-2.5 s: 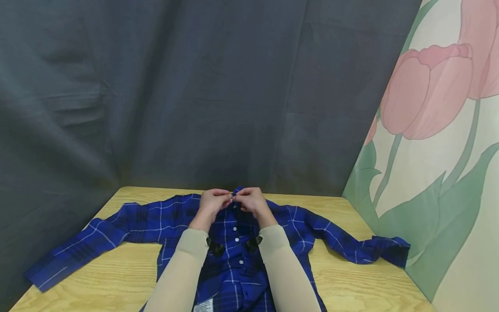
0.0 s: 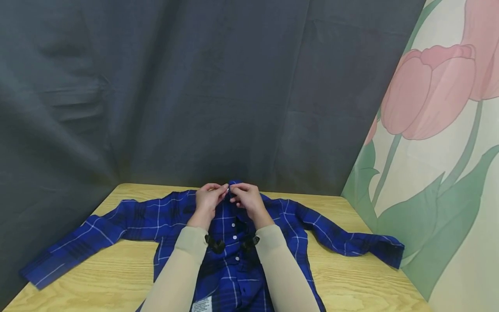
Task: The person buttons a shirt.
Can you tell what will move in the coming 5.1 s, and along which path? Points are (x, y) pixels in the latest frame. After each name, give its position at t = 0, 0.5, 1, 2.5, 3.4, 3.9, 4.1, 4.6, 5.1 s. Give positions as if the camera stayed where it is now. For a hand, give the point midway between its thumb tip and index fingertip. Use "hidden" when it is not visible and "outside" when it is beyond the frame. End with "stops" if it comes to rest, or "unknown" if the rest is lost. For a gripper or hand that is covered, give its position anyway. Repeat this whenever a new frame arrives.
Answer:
left hand: (230, 186) (234, 187) (233, 189) (238, 188) stops

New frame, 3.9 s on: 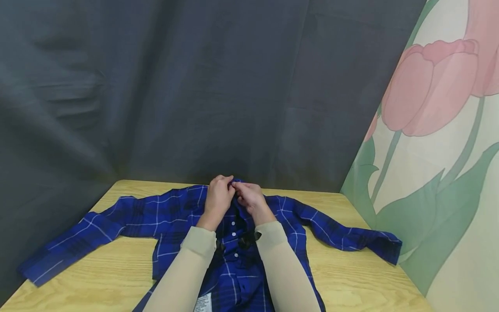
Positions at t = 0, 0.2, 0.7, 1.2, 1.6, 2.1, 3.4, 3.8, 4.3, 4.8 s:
left hand: (238, 181) (238, 182) (236, 184) (236, 184) (236, 185) (240, 185) (231, 181) (234, 202) (233, 196) (227, 180)
right hand: (238, 185) (239, 185) (236, 186) (237, 185) (237, 186) (241, 186) (241, 190) (244, 199) (252, 196) (261, 189)

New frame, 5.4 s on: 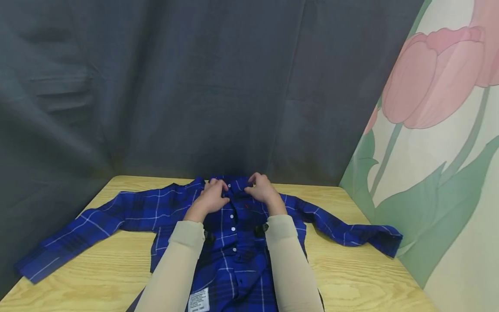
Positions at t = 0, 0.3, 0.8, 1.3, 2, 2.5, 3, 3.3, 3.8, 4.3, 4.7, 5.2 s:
left hand: (235, 194) (234, 205) (236, 207) (237, 210) (237, 206) (235, 209) (232, 211) (234, 201) (235, 197) stops
right hand: (253, 186) (238, 207) (241, 207) (242, 202) (240, 202) (239, 203) (239, 204) (240, 202) (242, 198) (242, 194) (237, 197) (237, 196)

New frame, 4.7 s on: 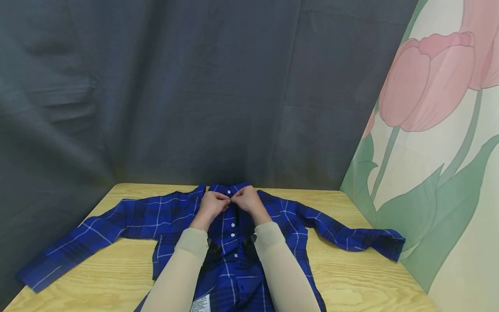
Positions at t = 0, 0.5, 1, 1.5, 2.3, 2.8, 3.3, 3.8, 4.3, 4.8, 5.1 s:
left hand: (235, 201) (235, 200) (234, 197) (234, 196) (237, 198) (235, 199) (233, 198) (234, 198) (234, 213) (237, 226) (237, 228)
right hand: (238, 202) (238, 201) (238, 199) (237, 198) (237, 198) (238, 198) (238, 198) (240, 197) (241, 225) (250, 220) (245, 222)

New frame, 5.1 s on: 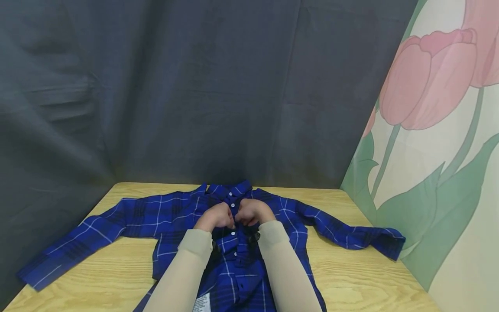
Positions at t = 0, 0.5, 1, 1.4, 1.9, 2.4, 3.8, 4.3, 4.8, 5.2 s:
left hand: (237, 227) (237, 222) (235, 214) (236, 210) (237, 207) stops
right hand: (244, 220) (244, 219) (243, 209) (241, 210) (239, 207) stops

